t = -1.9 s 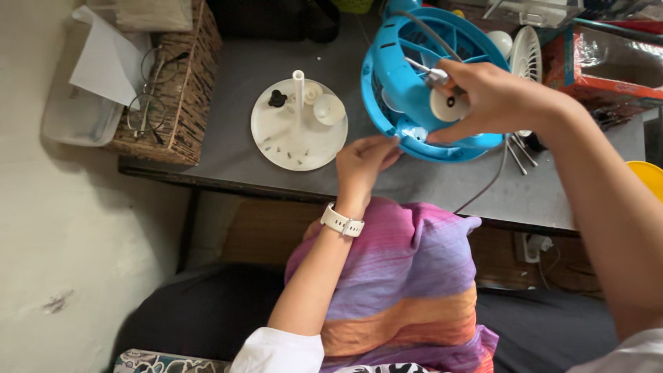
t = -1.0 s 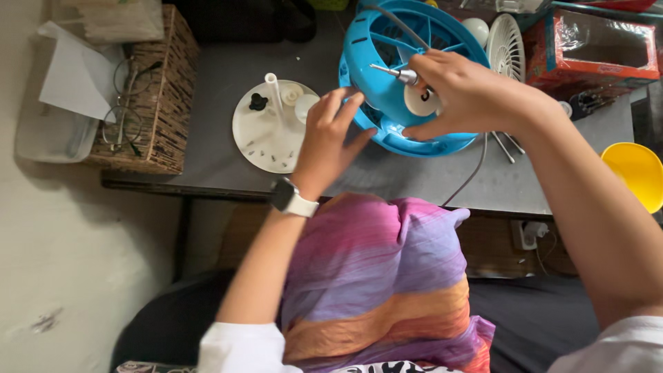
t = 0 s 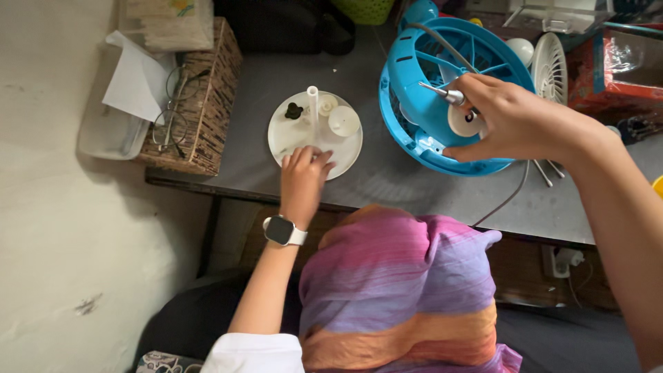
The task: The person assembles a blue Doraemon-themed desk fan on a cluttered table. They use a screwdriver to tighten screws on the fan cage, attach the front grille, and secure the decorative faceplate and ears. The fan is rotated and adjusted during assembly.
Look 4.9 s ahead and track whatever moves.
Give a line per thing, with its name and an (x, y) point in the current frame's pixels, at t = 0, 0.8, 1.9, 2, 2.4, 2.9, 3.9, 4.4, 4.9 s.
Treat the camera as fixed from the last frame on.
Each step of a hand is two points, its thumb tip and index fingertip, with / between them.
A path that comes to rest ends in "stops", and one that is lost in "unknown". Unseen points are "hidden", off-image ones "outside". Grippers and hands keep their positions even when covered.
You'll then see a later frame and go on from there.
blue Doraemon desk fan: (456, 93) (461, 95) (456, 94) (454, 93) (453, 91) (454, 92) (447, 97) stops
orange and dark green screwdriver: (456, 97) (447, 113) (615, 210) (643, 203) (535, 184) (536, 176) (543, 169) (561, 162) (574, 157)
left hand: (333, 163)/(332, 154) (392, 157)/(405, 168) (438, 164)/(459, 173) (437, 164)/(458, 172) (437, 164)/(458, 171) (445, 162)/(464, 168) (483, 157)/(491, 158) (518, 160)/(516, 171) (513, 154)/(520, 162)
right hand: (445, 161)/(456, 99) (441, 167)/(442, 110) (599, 212)/(613, 177) (625, 194)/(648, 189) (526, 184)/(555, 175) (522, 174)/(550, 165) (542, 164)/(558, 160) unknown

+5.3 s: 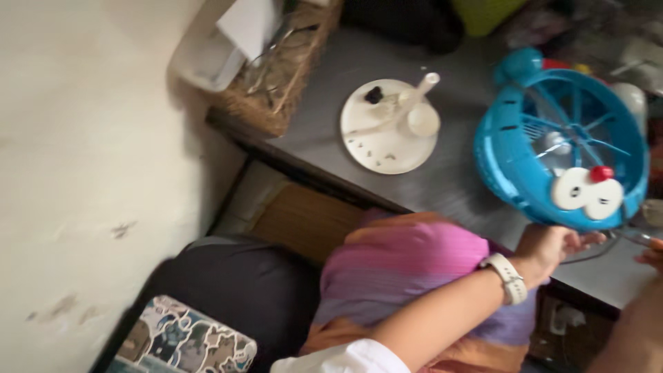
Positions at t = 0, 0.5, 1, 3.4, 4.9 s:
blue Doraemon desk fan: (562, 147) (579, 160) (584, 171) (584, 171) (584, 182)
orange and dark green screwdriver: (651, 242) outside outside hidden (606, 268)
left hand: (575, 236)/(591, 229) (586, 236)/(593, 227) (570, 245)/(575, 251) (615, 24)/(624, 13) (569, 129)/(548, 108)
right hand: outside/(648, 261) outside outside outside outside

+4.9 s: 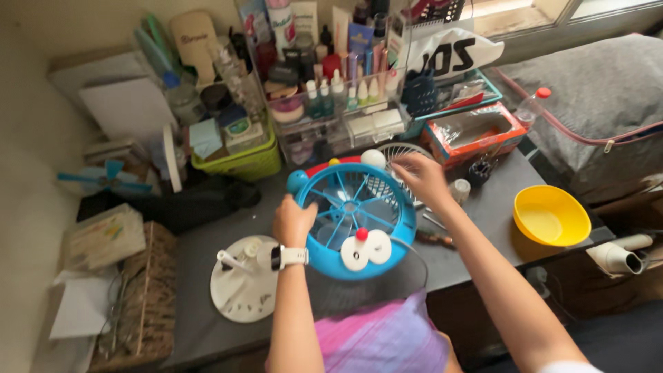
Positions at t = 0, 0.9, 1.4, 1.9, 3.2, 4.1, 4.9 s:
blue Doraemon desk fan: (352, 220) (348, 240) (351, 242) (356, 252) (357, 251) (379, 247) (349, 230)
left hand: (313, 204)/(296, 202) (299, 229)/(287, 212) (300, 230)/(290, 212) (307, 235)/(296, 228) (285, 264)/(283, 254) (372, 287)/(382, 313) (327, 299)/(305, 278)
right hand: (394, 171)/(394, 161) (386, 191)/(357, 171) (389, 196)/(362, 173) (397, 204)/(369, 179) outside/(377, 363) (424, 290)/(430, 264) (385, 194)/(379, 178)

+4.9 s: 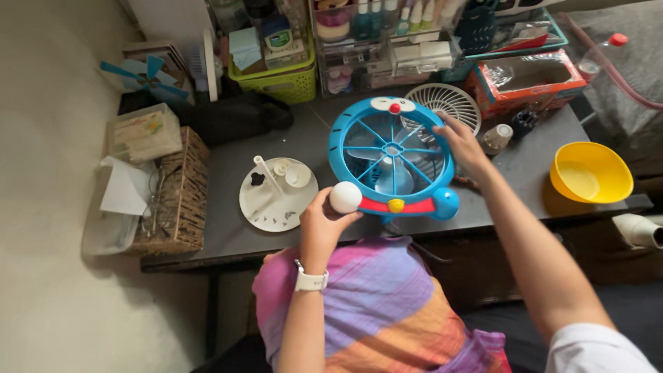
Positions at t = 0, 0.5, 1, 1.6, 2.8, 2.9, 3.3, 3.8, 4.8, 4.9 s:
blue Doraemon desk fan: (392, 157) (385, 148) (377, 148) (373, 149) (380, 147) (381, 147) (384, 149) (387, 161) (390, 157) (393, 161)
left hand: (361, 215)/(342, 192) (378, 217)/(352, 192) (370, 217)/(348, 193) (365, 213)/(347, 190) (374, 222)/(355, 201) (375, 222)/(357, 202) (371, 215)/(358, 199) (346, 153)/(325, 151) (342, 156)/(321, 151) (355, 183)/(332, 174)
right hand: (435, 129)/(432, 113) (380, 221)/(358, 180) (363, 221)/(345, 188) (370, 220)/(350, 187) (380, 219)/(345, 197) (377, 218)/(341, 192) (418, 165)/(412, 149) (429, 137)/(439, 117) (429, 127)/(439, 112) (428, 129)/(438, 115)

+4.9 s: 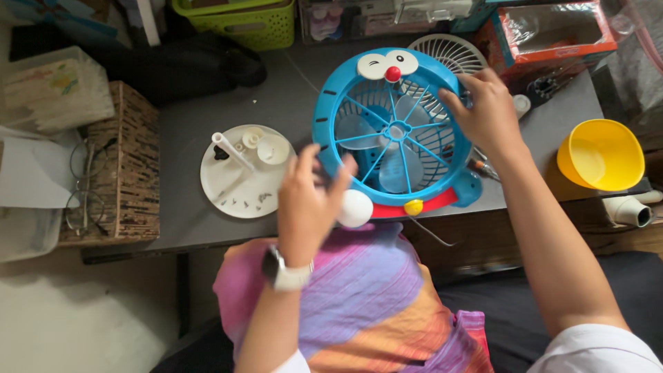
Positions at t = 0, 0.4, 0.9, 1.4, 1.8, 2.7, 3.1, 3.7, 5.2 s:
blue Doraemon desk fan: (394, 133) (395, 137) (393, 147) (375, 169) (390, 184) (392, 180) (388, 181) (379, 183) (403, 172)
left hand: (351, 170)/(321, 153) (350, 222)/(361, 210) (340, 215)/(358, 208) (378, 220)/(380, 211) (449, 225)/(396, 190) (421, 224)/(379, 182) (418, 229)/(383, 187) (406, 229)/(367, 184) (389, 220)/(345, 180)
right hand: (442, 95)/(456, 76) (392, 220)/(374, 180) (366, 237)/(354, 194) (406, 228)/(393, 182) (457, 202)/(425, 163) (433, 230)/(385, 171) (439, 230)/(391, 176) (419, 243)/(357, 174) (423, 234)/(428, 211)

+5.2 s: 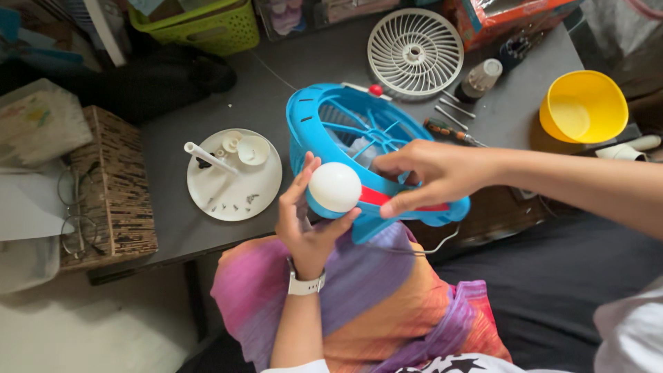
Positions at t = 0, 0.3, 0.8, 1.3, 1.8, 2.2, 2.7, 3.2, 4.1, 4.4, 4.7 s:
blue Doraemon desk fan: (365, 155) (372, 150) (353, 164) (414, 153) (369, 210) (364, 261) (368, 249) (364, 231) (365, 243) (370, 248) (391, 246)
orange and dark green screwdriver: (452, 133) (452, 133) (452, 133) (452, 133) (452, 133) (452, 133) (427, 124) (431, 177) (385, 191) (374, 183) (392, 175)
left hand: (358, 203)/(309, 170) (362, 204)/(314, 168) (380, 200)/(322, 174) (360, 115)/(334, 70) (325, 131)/(317, 142) (360, 192)/(372, 176) (352, 181)/(361, 170) (351, 166)/(358, 155) (348, 170)/(353, 156) (350, 171)/(347, 160) (355, 174)/(349, 162)
right hand: (389, 213)/(395, 190) (383, 183)/(383, 189) (395, 223)/(382, 166) (476, 128)/(453, 110) (432, 140)/(407, 149) (382, 212)/(373, 221) (432, 131)/(433, 114) (429, 178)/(457, 154) (405, 215)/(375, 184) (413, 206)/(383, 169) (414, 185)/(396, 168)

